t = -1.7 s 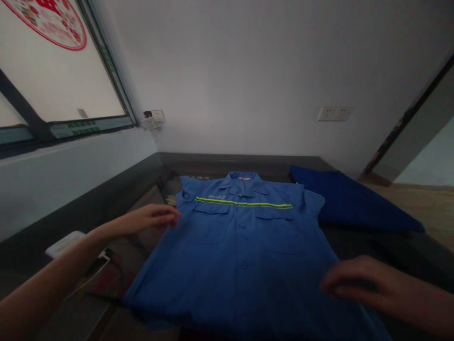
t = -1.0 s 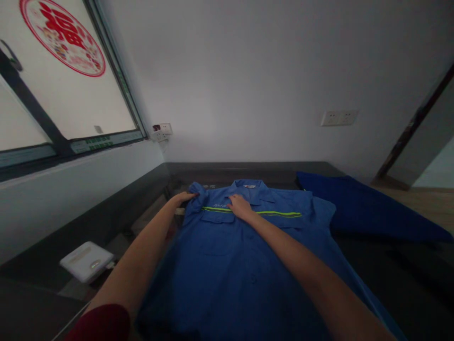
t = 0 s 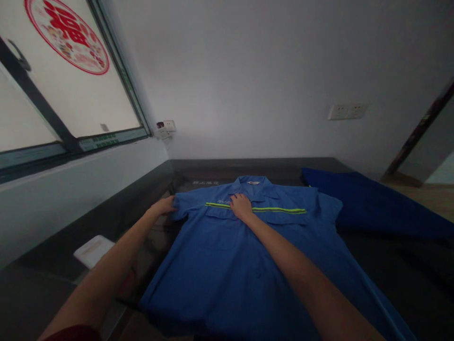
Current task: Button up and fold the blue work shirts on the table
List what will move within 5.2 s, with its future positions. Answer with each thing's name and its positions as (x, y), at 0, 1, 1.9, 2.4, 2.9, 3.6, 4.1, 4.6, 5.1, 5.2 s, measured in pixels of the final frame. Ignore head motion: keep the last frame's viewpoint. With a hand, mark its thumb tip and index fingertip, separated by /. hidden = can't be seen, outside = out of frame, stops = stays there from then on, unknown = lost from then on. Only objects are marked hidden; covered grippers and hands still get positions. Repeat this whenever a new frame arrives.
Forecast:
right hand: (230, 202)/(231, 199) (239, 175)/(239, 173) (242, 179)/(239, 177) (243, 178)/(238, 178) (242, 180)/(237, 182) (236, 177)/(235, 174) (229, 191)/(235, 183) (242, 182)/(241, 175) (330, 190)/(328, 190) (327, 193)/(327, 195)

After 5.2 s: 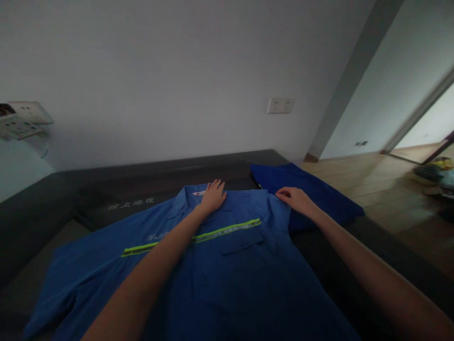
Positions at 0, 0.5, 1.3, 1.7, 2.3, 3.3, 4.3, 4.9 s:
blue work shirt with yellow reflective stripe: (204, 277) (204, 276) (203, 272) (202, 267) (209, 267) (210, 271) (201, 282) (201, 282)
left hand: (224, 194)/(224, 185) (227, 196)/(228, 186) (251, 193)/(254, 188) (259, 194)/(259, 197) (275, 196)/(276, 189) (294, 208)/(291, 200) (274, 209)/(274, 195) (245, 197)/(251, 184)
right hand: (276, 195)/(276, 196) (279, 199)/(282, 199) (278, 194)/(284, 201) (285, 183)/(286, 187) (297, 182)/(301, 184) (313, 227)/(318, 222) (266, 248)/(265, 228) (271, 250)/(265, 230)

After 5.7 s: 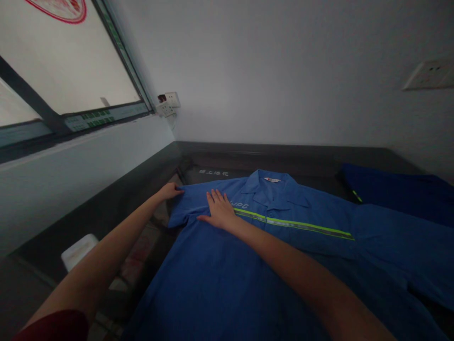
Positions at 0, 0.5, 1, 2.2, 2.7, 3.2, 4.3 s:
blue work shirt with yellow reflective stripe: (264, 258) (263, 258) (264, 258) (260, 258) (260, 256) (263, 256) (273, 267)
left hand: (184, 192)/(180, 192) (185, 170)/(183, 169) (217, 170)/(215, 169) (191, 219)/(189, 220) (190, 222)/(198, 218) (217, 221)/(220, 206) (220, 215)/(224, 202)
right hand: (195, 217)/(208, 193) (194, 215)/(206, 182) (199, 210)/(212, 185) (213, 181)/(212, 180) (214, 179)/(213, 179) (210, 191)/(208, 187) (247, 210)/(241, 209)

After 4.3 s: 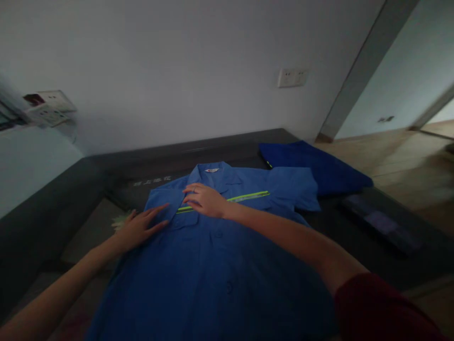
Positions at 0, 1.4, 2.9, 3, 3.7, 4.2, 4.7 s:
left hand: (165, 221)/(167, 206) (263, 174)/(260, 167) (258, 176)/(266, 172) (260, 172)/(265, 174) (246, 176)/(251, 174) (260, 175)/(254, 177) (262, 173)/(260, 173)
right hand: (188, 204)/(183, 205) (301, 195)/(311, 194) (282, 212)/(267, 203) (288, 211)/(273, 201) (294, 209)/(282, 197) (292, 209)/(285, 197) (295, 206)/(284, 200)

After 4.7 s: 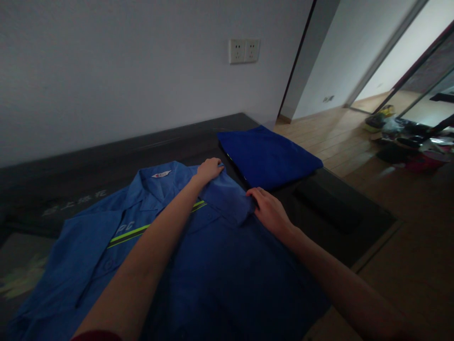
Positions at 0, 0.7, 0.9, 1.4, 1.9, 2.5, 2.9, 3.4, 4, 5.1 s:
blue work shirt with yellow reflective stripe: (173, 261) (173, 260) (173, 260) (172, 261) (172, 259) (172, 263) (172, 263) (172, 263) (176, 258) (181, 241)
left hand: (223, 168)/(221, 167) (225, 163)/(222, 163) (225, 162)/(222, 162) (224, 166)/(220, 168) (228, 163)/(225, 162) (234, 186)/(232, 173) (225, 177)/(224, 166) (85, 208)/(88, 202) (104, 212)/(96, 206) (80, 191)/(77, 186)
right hand: (256, 204)/(245, 198) (258, 202)/(252, 199) (258, 202)/(251, 199) (241, 216)/(236, 216) (245, 238)/(236, 220) (236, 246)/(227, 216) (233, 241)/(225, 212) (220, 168)/(214, 160) (211, 174)/(213, 169) (204, 152)/(199, 149)

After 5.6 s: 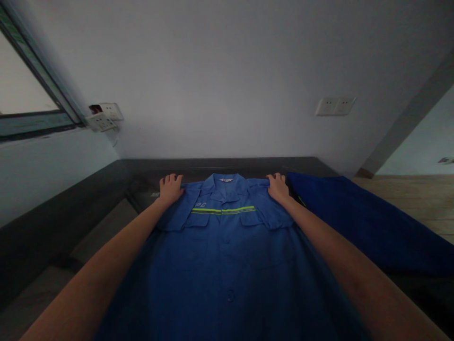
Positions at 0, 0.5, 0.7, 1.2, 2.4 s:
left hand: (183, 189)/(183, 178) (197, 204)/(199, 194) (190, 200)/(192, 190) (124, 257)/(126, 251) (169, 204)/(165, 209)
right hand: (270, 186)/(267, 178) (255, 206)/(252, 198) (259, 204)/(255, 198) outside unknown

